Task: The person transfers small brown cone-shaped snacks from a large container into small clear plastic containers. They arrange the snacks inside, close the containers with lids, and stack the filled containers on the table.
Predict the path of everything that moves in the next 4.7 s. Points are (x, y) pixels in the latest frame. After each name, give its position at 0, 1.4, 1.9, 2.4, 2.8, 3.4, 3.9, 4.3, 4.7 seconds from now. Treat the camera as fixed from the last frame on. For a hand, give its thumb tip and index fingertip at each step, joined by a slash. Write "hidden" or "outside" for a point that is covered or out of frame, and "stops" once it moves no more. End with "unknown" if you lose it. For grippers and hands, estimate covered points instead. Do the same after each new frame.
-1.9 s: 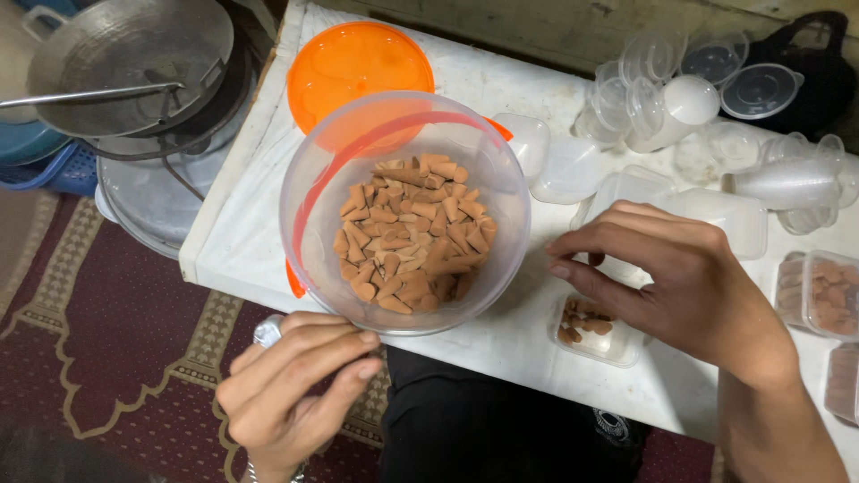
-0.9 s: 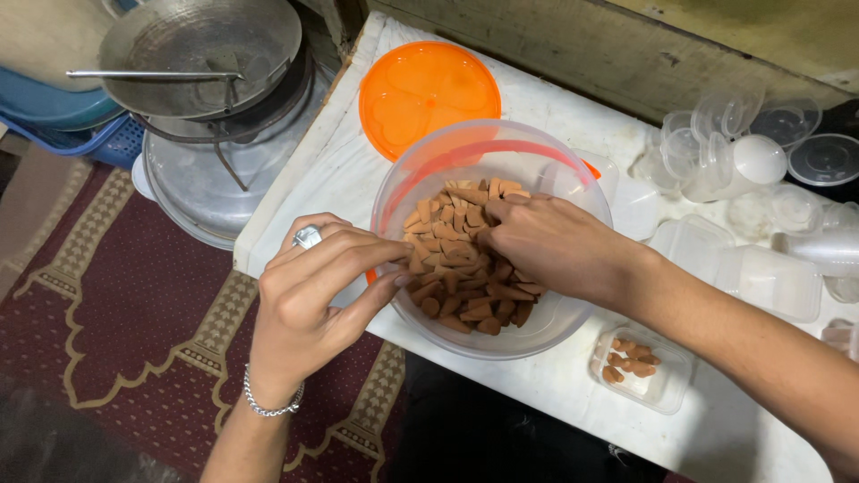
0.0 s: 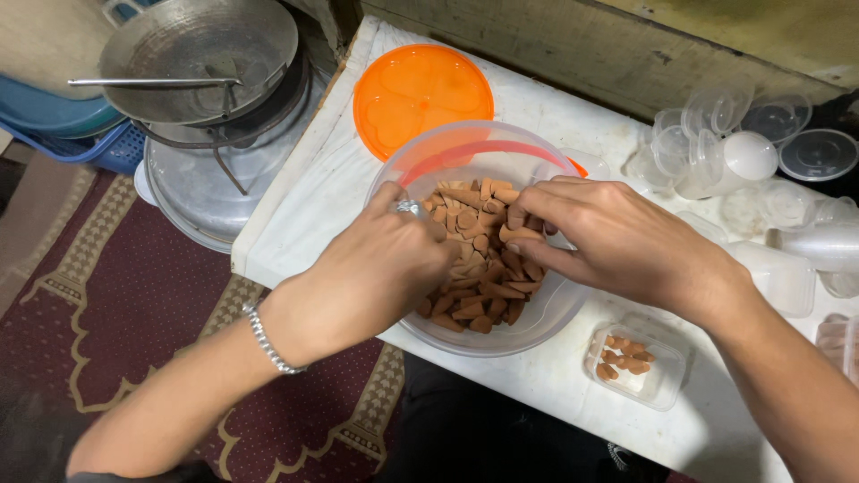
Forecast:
brown cone-shaped snack: (519, 235) (680, 359) (661, 391) (651, 388) (644, 385) (634, 382) stops
brown cone-shaped snack: hidden (656, 342) hidden hidden hidden (621, 379) stops
left hand: (415, 258)/(415, 286) (681, 357)/(673, 351) (670, 392)/(672, 389) (647, 375)/(666, 380) (650, 377)/(667, 375) (632, 370)/(647, 348) (621, 382)/(633, 339) stops
right hand: (516, 245)/(525, 236) (728, 375)/(736, 360) (696, 410)/(689, 398) (656, 388)/(657, 395) (661, 393)/(653, 391) (667, 394)/(655, 386) (668, 393)/(660, 395) (660, 387)/(661, 398) (671, 396)/(666, 392)

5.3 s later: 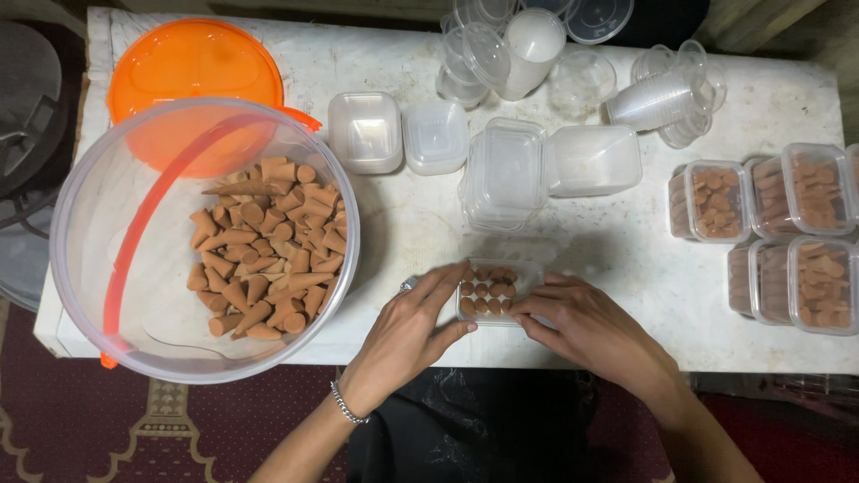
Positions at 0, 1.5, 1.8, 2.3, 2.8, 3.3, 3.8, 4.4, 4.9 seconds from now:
brown cone-shaped snack: hidden hidden hidden hidden hidden (213, 215) (285, 207) (302, 222) (447, 268)
left hand: (478, 326)/(471, 268) (100, 291)/(70, 270) (83, 250)/(61, 235) (53, 237)/(30, 241) (40, 254)/(8, 250) (153, 254)/(115, 273) (272, 269)/(263, 269) (279, 284)/(270, 277) (286, 290)/(272, 288)
right hand: (514, 318)/(514, 325) (259, 196)/(237, 187) (276, 168)/(266, 180) (235, 221)/(243, 229) (246, 228)/(237, 241) (220, 213)/(239, 208) (299, 219)/(296, 198) (324, 239)/(315, 227) (459, 280)/(458, 266)

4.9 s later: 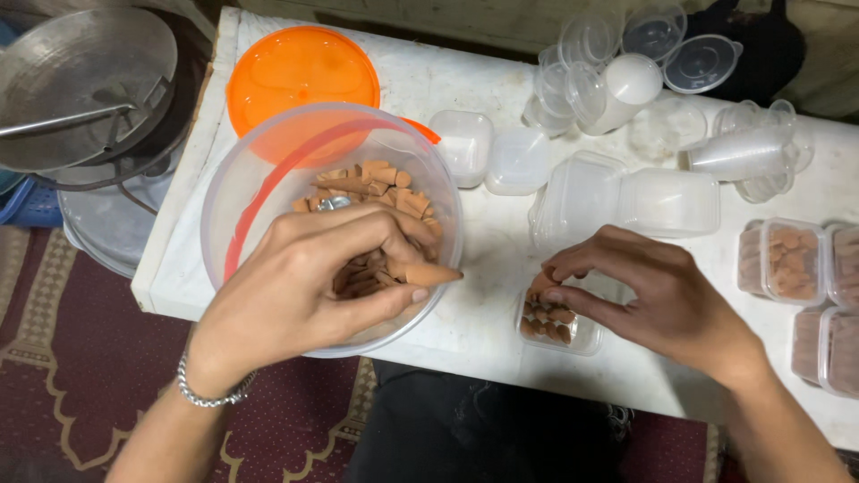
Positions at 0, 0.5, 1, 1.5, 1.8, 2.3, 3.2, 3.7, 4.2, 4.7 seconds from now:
brown cone-shaped snack: (541, 284) (545, 305) (538, 298) stops
brown cone-shaped snack: (429, 274) (574, 397) (548, 336) (541, 326) (533, 328) (532, 330) (548, 322) (545, 319) (546, 324) (540, 319)
left hand: (413, 282)/(403, 278) (571, 417)/(545, 383) (546, 341)/(543, 326) (530, 327)/(524, 328) (521, 331)/(516, 331) (521, 334)/(515, 333) (550, 326)/(541, 327) (545, 329)/(539, 330) (545, 344)/(543, 313) (551, 352)/(539, 284)
right hand: (550, 298)/(549, 284) (545, 318)/(556, 319) (551, 306)/(559, 311) (544, 310)/(551, 309) (543, 310)/(548, 308) (541, 308)/(542, 302) (568, 318)/(555, 313) (565, 319)/(551, 311) (568, 319)/(555, 308) (554, 337)/(536, 322)

